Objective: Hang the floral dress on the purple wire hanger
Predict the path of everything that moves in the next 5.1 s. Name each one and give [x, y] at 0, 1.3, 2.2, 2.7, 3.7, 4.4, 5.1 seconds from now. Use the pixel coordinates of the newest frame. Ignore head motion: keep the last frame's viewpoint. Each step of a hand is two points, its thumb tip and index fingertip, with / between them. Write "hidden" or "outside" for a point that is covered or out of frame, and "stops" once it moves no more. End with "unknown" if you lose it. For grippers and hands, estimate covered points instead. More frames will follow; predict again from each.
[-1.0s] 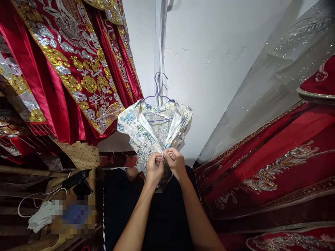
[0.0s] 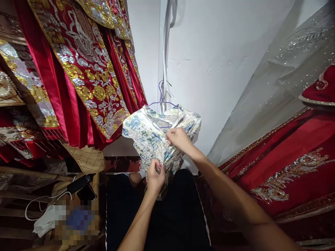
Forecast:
white and blue floral dress: [160, 144] [160, 147] [166, 154] [156, 171] [166, 158] [163, 156] [162, 152]
left hand: [163, 166]/[160, 169] [162, 107]/[162, 109] [140, 141]/[140, 144] [158, 136]/[159, 138] [149, 155]/[144, 158] [136, 139]/[130, 143] [140, 116]/[144, 113]
right hand: [168, 134]/[168, 140] [168, 112]/[166, 116] [171, 159]/[173, 161] [154, 156]/[153, 153] [178, 129]/[167, 122] [179, 130]/[175, 128] [186, 122]/[187, 108]

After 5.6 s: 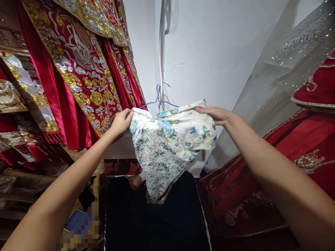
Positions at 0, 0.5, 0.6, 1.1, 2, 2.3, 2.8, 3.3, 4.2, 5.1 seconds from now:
white and blue floral dress: [166, 145] [159, 149] [158, 148] [157, 161] [152, 150] [159, 150] [158, 148] [156, 148] [158, 146] [161, 148]
purple wire hanger: [159, 103] [156, 105] [157, 105] [133, 118] [175, 102] [164, 103] [163, 108] stops
left hand: [134, 114]/[135, 114] [136, 112]/[135, 117] [135, 111]/[134, 117] [143, 115]/[138, 123] [126, 122]/[135, 121] [147, 152]/[146, 147] [144, 167]/[144, 162] [147, 167]/[138, 159] [169, 175]/[168, 178] [142, 109]/[144, 111]

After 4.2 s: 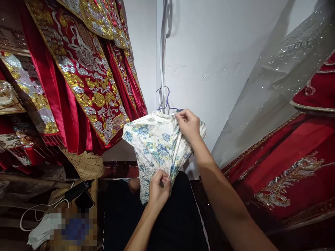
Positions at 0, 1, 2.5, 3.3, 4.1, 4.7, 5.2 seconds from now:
white and blue floral dress: [160, 149] [163, 150] [163, 183] [157, 166] [161, 160] [168, 152] [165, 149]
left hand: [170, 177]/[170, 180] [144, 110]/[145, 113] [166, 160]/[168, 162] [139, 165]/[131, 168] [144, 125]/[148, 119] [145, 112]/[143, 110] [147, 114]/[148, 115]
right hand: [176, 116]/[177, 118] [167, 138]/[168, 141] [172, 158]/[158, 162] [168, 128]/[165, 124] [182, 142]/[175, 130] unknown

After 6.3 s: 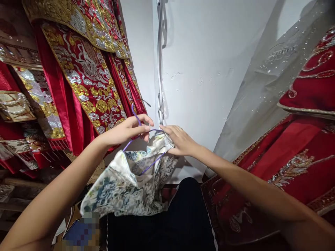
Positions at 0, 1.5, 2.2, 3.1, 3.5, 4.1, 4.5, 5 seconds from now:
white and blue floral dress: [137, 181] [153, 150] [160, 147] [159, 148] [158, 148] [156, 151] [158, 152] [159, 154]
purple wire hanger: [142, 132] [157, 114] stops
left hand: [152, 127]/[155, 127] [139, 164]/[132, 160] [166, 169]/[165, 169] [163, 171]/[162, 171] [163, 171]/[163, 172] [163, 171]/[163, 172] [159, 157]/[158, 151] [158, 124]/[158, 125]
right hand: [165, 148]/[160, 126] [164, 166]/[162, 165] [167, 167]/[163, 162] [165, 170]/[165, 170] [163, 170]/[164, 169] [167, 139]/[167, 140] [163, 122]/[162, 123] [164, 128]/[162, 128]

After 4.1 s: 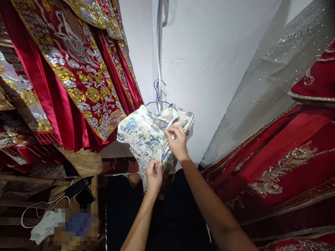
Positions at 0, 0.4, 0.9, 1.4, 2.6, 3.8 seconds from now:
white and blue floral dress: [154, 144] [157, 145] [157, 147] [157, 148] [164, 150] [154, 160]
left hand: [162, 163]/[161, 165] [158, 149]/[157, 144] [157, 115]/[157, 116] [155, 114]/[156, 116] [136, 151]/[136, 153] [134, 154]/[125, 159]
right hand: [166, 131]/[166, 132] [162, 113]/[161, 114] [163, 120]/[161, 119] [160, 119]/[159, 119] [176, 152]/[174, 153] [167, 124]/[163, 119]

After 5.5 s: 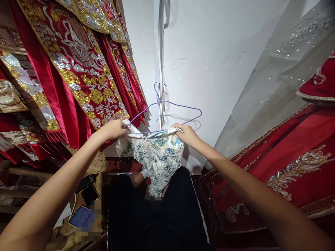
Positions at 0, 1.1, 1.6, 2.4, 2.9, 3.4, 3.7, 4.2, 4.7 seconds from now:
white and blue floral dress: [159, 157] [169, 142] [160, 145] [146, 187] [156, 153] [158, 151] [156, 149] [158, 148] [165, 145]
purple wire hanger: [160, 106] [158, 101] [156, 103] [147, 135] [169, 108] [163, 107] stops
left hand: [127, 132]/[125, 133] [138, 107]/[137, 113] [134, 109]/[129, 117] [162, 123]/[170, 129] unknown
right hand: [177, 133]/[170, 131] [191, 110]/[186, 115] [199, 107]/[187, 111] [158, 146]/[160, 122] [180, 132]/[188, 111] [174, 136]/[176, 116] [164, 162]/[162, 163] [172, 160]/[171, 162] [169, 167]/[171, 175]

